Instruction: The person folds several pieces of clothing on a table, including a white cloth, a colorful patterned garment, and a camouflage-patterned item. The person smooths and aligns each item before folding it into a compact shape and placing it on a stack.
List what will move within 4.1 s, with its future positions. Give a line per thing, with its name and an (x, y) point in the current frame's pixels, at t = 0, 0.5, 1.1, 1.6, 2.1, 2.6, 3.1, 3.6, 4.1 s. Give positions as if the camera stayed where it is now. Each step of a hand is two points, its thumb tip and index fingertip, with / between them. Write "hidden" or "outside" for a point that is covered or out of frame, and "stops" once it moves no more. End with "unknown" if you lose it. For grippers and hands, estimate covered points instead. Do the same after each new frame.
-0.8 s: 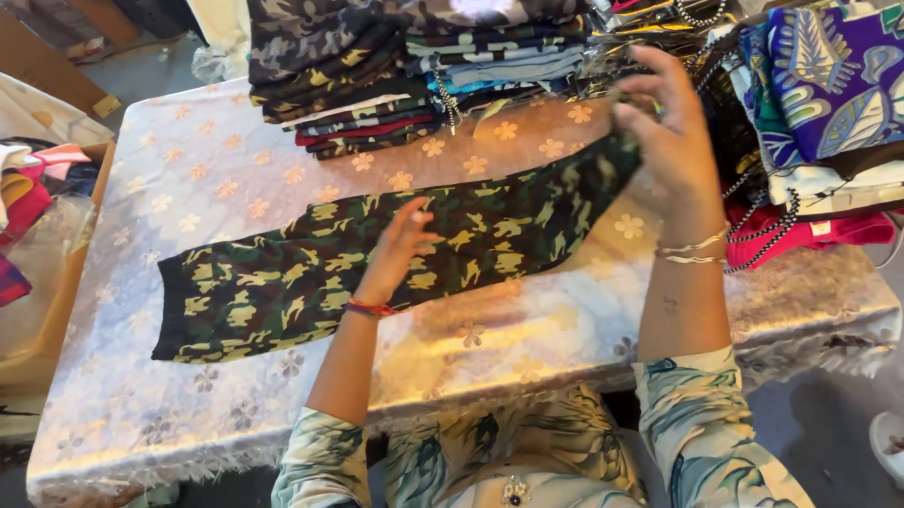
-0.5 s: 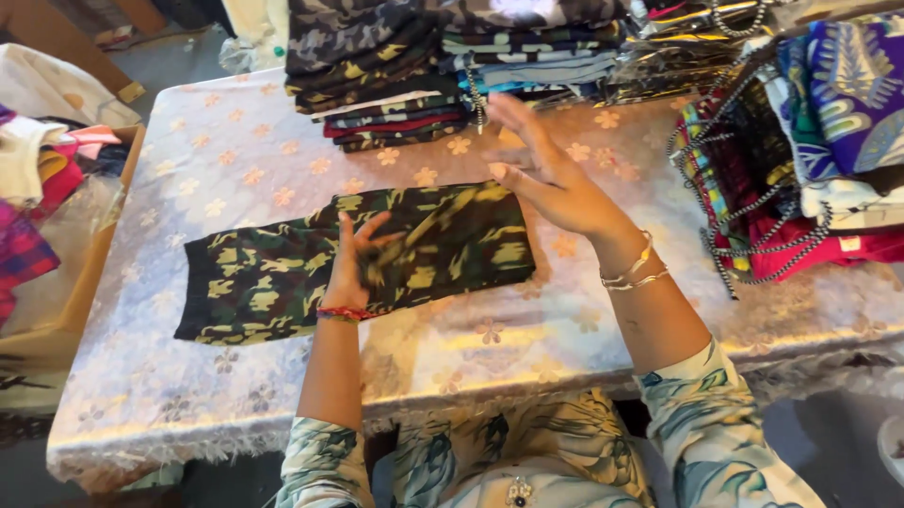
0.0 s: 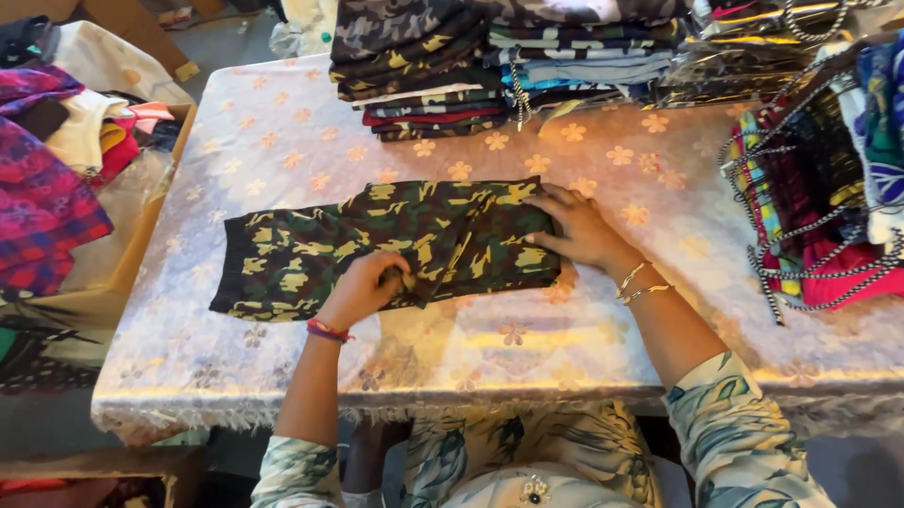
green camouflage pants: (395, 246) (391, 246) (389, 250) (386, 260) (487, 250) (447, 262) (441, 265) (438, 254) (414, 250)
left hand: (398, 286)/(403, 263) (393, 287)/(398, 267) (370, 239)/(365, 217) (547, 235)/(508, 220) (601, 176)/(608, 157) (383, 240)/(377, 224) (377, 254)/(368, 228) (376, 253)/(348, 231) (322, 232)/(298, 231)
right hand: (529, 241)/(526, 199) (529, 236)/(525, 199) (519, 240)/(521, 188) (564, 198)/(577, 159) (640, 161)/(647, 145) (557, 207)/(562, 179) (490, 259)/(486, 223) (477, 229)/(478, 197) (486, 218)/(489, 195)

